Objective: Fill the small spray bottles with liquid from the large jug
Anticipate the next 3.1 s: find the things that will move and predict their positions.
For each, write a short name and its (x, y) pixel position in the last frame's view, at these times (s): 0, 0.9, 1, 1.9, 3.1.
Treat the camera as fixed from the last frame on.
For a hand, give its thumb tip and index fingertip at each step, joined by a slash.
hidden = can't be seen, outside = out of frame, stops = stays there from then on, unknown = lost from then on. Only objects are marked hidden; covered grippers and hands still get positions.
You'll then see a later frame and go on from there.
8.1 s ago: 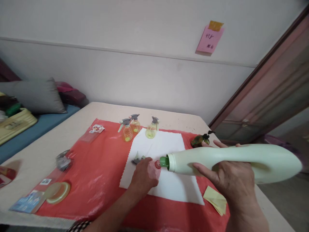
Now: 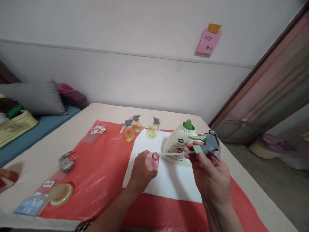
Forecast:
grey trigger spray head: (208, 145) (167, 154) (167, 154) (163, 151) (165, 153)
left hand: (154, 169)/(152, 157) (154, 175)/(156, 158) (154, 176)/(155, 157) (157, 177)/(155, 157) (159, 175)/(154, 157)
right hand: (198, 151)/(195, 143) (161, 163)/(158, 155) (160, 163)/(158, 156) (160, 157)/(156, 151) (155, 157)/(160, 156)

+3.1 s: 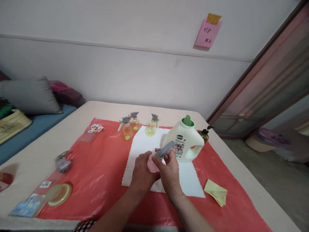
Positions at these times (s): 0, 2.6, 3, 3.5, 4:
pink spray bottle: (153, 164) (151, 162) (207, 172) (210, 149) (211, 149)
grey trigger spray head: (164, 150) (166, 151) (246, 150) (227, 139) (225, 138)
right hand: (153, 155)/(159, 153) (153, 155)/(155, 154) (221, 154)/(220, 154) (216, 138)/(218, 138) (218, 154)/(220, 153)

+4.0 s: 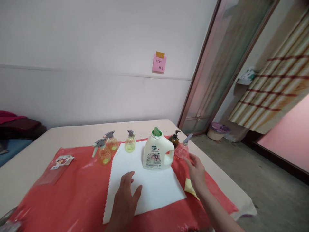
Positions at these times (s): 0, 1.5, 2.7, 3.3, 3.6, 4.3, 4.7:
yellow spray bottle: (105, 155) (110, 161) (152, 214) (161, 212) (157, 203) (70, 182) (86, 175)
grey trigger spray head: (100, 143) (95, 145) (154, 180) (167, 168) (168, 168) (113, 177) (117, 170)
left hand: (136, 183)/(134, 173) (112, 157)/(102, 154) (159, 222)/(156, 189) outside/(161, 195) (162, 219)/(149, 186) (80, 177)/(54, 181) (94, 173)/(78, 169)
right hand: (185, 154)/(187, 152) (130, 185)/(130, 168) (158, 184)/(153, 197) (170, 168)/(161, 183) (163, 166)/(159, 176) (114, 180)/(117, 176) (119, 168)/(121, 160)

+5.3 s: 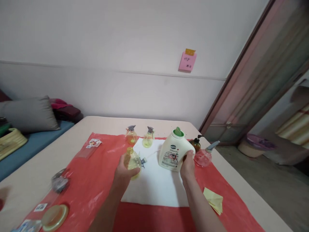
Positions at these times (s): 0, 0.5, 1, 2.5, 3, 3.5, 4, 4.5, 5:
large pale green jug: (175, 151) (179, 154) (191, 156) (196, 161) (198, 161) (200, 161) (202, 161) (204, 161) (204, 161)
yellow spray bottle: (132, 162) (144, 168) (147, 174) (146, 177) stops
left hand: (138, 167)/(131, 155) (148, 176)/(144, 158) (150, 185)/(146, 162) (145, 192)/(143, 169) (146, 191)/(145, 169) (145, 191)/(145, 168) (148, 189)/(146, 168) stops
right hand: (190, 149)/(183, 147) (197, 148)/(187, 143) (188, 158)/(191, 141) (180, 174)/(183, 147) (180, 174)/(180, 150) (180, 174)/(183, 150) (181, 173)/(184, 149) stops

